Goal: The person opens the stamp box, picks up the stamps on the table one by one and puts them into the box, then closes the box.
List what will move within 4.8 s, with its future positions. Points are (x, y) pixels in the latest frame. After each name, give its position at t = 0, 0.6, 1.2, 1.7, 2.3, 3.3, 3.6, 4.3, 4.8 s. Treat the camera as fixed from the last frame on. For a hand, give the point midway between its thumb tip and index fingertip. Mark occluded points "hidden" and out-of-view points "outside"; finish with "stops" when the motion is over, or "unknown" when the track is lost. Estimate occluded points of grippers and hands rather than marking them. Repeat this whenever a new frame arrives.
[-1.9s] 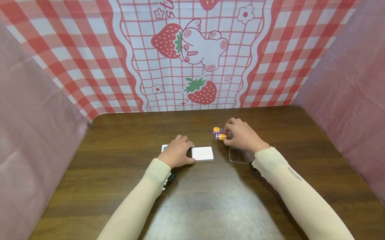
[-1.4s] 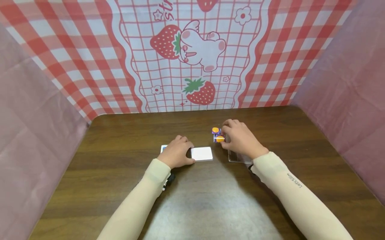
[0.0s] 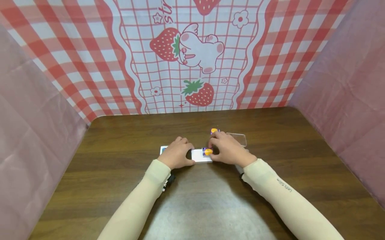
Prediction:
right hand: (214, 152) (214, 154) (214, 155) (213, 154) (213, 155) (219, 144) (221, 140) (224, 135) (223, 133)

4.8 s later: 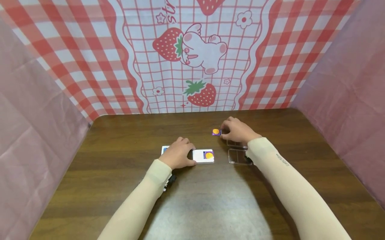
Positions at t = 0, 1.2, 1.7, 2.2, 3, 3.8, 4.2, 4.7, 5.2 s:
purple and orange stamp: (217, 133) (217, 132) (217, 132) (218, 132) (217, 132) (211, 138) (209, 140) (205, 146) (199, 152)
right hand: (225, 133) (222, 132) (221, 133) (222, 133) (221, 133) (215, 139) (213, 141) (209, 146) (204, 153)

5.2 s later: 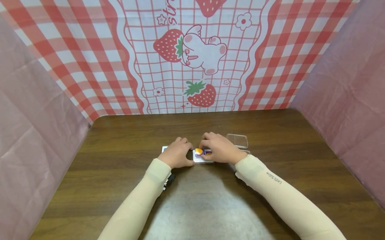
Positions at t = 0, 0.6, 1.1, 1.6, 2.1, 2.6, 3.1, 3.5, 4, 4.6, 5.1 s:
right hand: (204, 153) (203, 154) (203, 155) (204, 153) (215, 145) (225, 143) (239, 138) (243, 138) stops

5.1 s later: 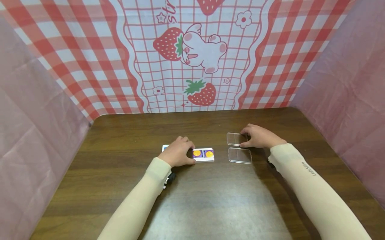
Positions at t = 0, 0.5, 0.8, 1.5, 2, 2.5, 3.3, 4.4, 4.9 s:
clear plastic lid: (237, 139) (236, 138) (235, 136) (227, 136) (221, 140) (211, 148) hidden (203, 153) (204, 154)
right hand: (243, 140) (243, 139) (241, 138) (234, 137) (228, 142) (219, 150) unknown

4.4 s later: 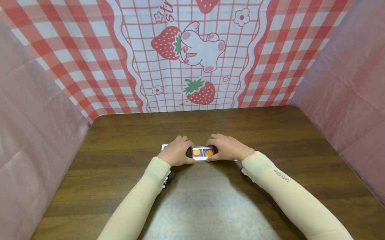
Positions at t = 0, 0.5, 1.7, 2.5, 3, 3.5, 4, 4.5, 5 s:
purple and orange stamp: (209, 153) (209, 153) (209, 153) (209, 153) (209, 153) (210, 150) (209, 140) (207, 135) (207, 135)
purple and orange stamp: (197, 153) (197, 153) (197, 153) (197, 153) (197, 153) (199, 149) (199, 139) (196, 135) (197, 134)
white stamp box base: (203, 154) (203, 154) (203, 154) (203, 154) (203, 154) (204, 151) (204, 141) (202, 136) (202, 136)
clear plastic lid: (203, 152) (203, 153) (204, 154) (203, 154) (204, 154) (204, 150) (204, 139) (202, 135) (202, 134)
right hand: (210, 154) (210, 154) (210, 155) (211, 155) (213, 156) (213, 151) (212, 141) (210, 135) (218, 133)

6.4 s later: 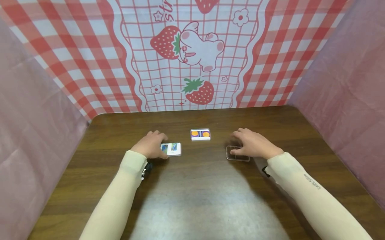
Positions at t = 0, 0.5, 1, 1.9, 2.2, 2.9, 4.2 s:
clear plastic lid: (238, 153) (238, 153) (238, 153) (238, 153) (238, 153) (237, 152) (208, 147)
white box base with blue-green stamps: (171, 149) (171, 149) (171, 148) (191, 151) (198, 151) (202, 151) (199, 152)
left hand: (172, 147) (168, 150) (169, 150) (188, 153) (194, 154) stops
right hand: (234, 145) (236, 146) (237, 146) (241, 147) (243, 150) (245, 153) (216, 148)

